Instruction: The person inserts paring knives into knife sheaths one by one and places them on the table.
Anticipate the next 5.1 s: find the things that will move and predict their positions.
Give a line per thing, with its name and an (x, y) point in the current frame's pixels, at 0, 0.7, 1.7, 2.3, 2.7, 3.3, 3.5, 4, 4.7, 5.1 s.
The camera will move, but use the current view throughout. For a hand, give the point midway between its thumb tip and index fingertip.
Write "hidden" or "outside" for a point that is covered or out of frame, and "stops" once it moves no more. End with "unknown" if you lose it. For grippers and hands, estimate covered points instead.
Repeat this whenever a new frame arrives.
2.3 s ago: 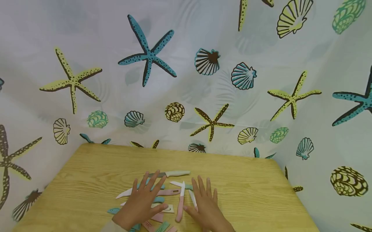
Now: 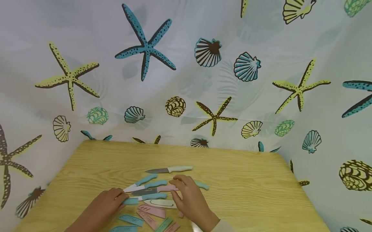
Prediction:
blue paring knife: (140, 182) (140, 182) (136, 182) (146, 175) (162, 184) (173, 198) (175, 198) (173, 200) (169, 200) (168, 204)
blue knife sheath: (128, 201) (129, 206) (124, 205) (127, 202) (130, 200) (139, 197) (143, 196) (143, 197) (155, 198) (155, 201)
left hand: (131, 198) (132, 202) (128, 201) (131, 197) (133, 196) (141, 193) (145, 192) (146, 193) (156, 193) (156, 195)
right hand: (171, 184) (150, 176) (146, 179) (155, 173) (170, 181) (181, 194) (182, 195) (181, 196) (175, 198) (173, 201)

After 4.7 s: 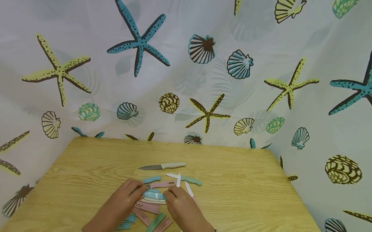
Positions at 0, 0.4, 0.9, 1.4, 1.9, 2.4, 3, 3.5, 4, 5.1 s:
blue paring knife: (162, 196) (161, 199) (163, 198) (195, 188) (219, 198) (217, 202) stops
blue knife sheath: (148, 194) (147, 197) (148, 193) (185, 175) (214, 185) stops
blue knife sheath: (129, 218) (129, 218) (129, 218) (129, 218) (129, 218) (129, 218) (125, 215) (126, 215) (129, 204) (129, 210)
left hand: (149, 189) (149, 191) (145, 186) (130, 199) (127, 212) (127, 212) (129, 211) (131, 212) (131, 201) (133, 204)
right hand: (168, 194) (166, 197) (170, 196) (198, 189) (219, 200) (218, 202) (215, 193) (202, 189) (175, 179) (152, 178)

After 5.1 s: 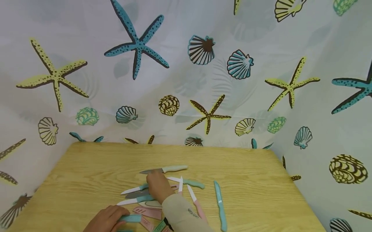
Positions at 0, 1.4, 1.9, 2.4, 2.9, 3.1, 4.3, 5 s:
blue paring knife: (141, 188) (143, 183) (170, 189) (171, 211) (169, 216) (167, 217) (203, 191) (235, 202)
blue knife sheath: (131, 218) (131, 217) (132, 212) (135, 210) (136, 212) (139, 214) (190, 176) (231, 186)
left hand: (134, 211) (135, 210) (134, 207) (137, 205) (137, 207) (140, 207) (126, 220) (128, 229)
right hand: (153, 182) (154, 180) (177, 190) (180, 209) (180, 212) (177, 214) (205, 192) (234, 205)

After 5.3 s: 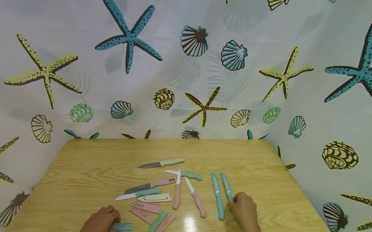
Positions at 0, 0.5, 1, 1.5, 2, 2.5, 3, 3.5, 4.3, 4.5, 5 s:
blue paring knife: (137, 194) (137, 194) (137, 194) (137, 194) (137, 194) (137, 194) (137, 194) (137, 194) (148, 186) (152, 186) (165, 203)
blue knife sheath: (121, 226) (122, 226) (128, 210) (130, 206) (129, 209) stops
right hand: (230, 199) (230, 199) (217, 187) (171, 183) (150, 185) (146, 188) (148, 187) (148, 189) (158, 185) (162, 185) (174, 201)

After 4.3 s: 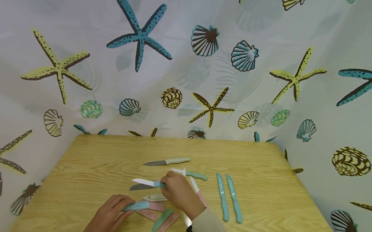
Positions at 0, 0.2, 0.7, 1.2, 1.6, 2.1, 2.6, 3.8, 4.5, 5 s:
blue paring knife: (155, 184) (160, 184) (172, 201) (175, 208) (174, 209) (170, 210) (165, 210) (243, 195) (246, 198) (243, 197)
blue knife sheath: (137, 206) (137, 205) (137, 205) (139, 206) (141, 207) (144, 208) (152, 209) (232, 182) (240, 184) (238, 184)
left hand: (139, 202) (139, 201) (140, 201) (141, 202) (142, 202) (147, 203) (154, 204) (152, 209) (150, 211) (148, 213)
right hand: (164, 183) (168, 184) (180, 199) (183, 206) (182, 206) (178, 207) (174, 206) (245, 198) (246, 201) (244, 203)

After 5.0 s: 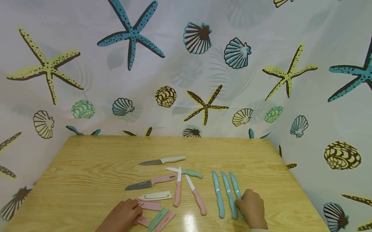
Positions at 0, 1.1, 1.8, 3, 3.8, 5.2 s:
pink paring knife with white blade: (178, 186) (178, 186) (178, 188) (185, 200) (180, 208) (175, 212)
pink knife sheath: (141, 220) (141, 201) (139, 205) (141, 205) (143, 206) (146, 207)
left hand: (143, 213) (143, 197) (142, 200) (145, 201) (146, 202) (150, 201)
right hand: (240, 200) (193, 183) (180, 192) (190, 207) (189, 208) (184, 209)

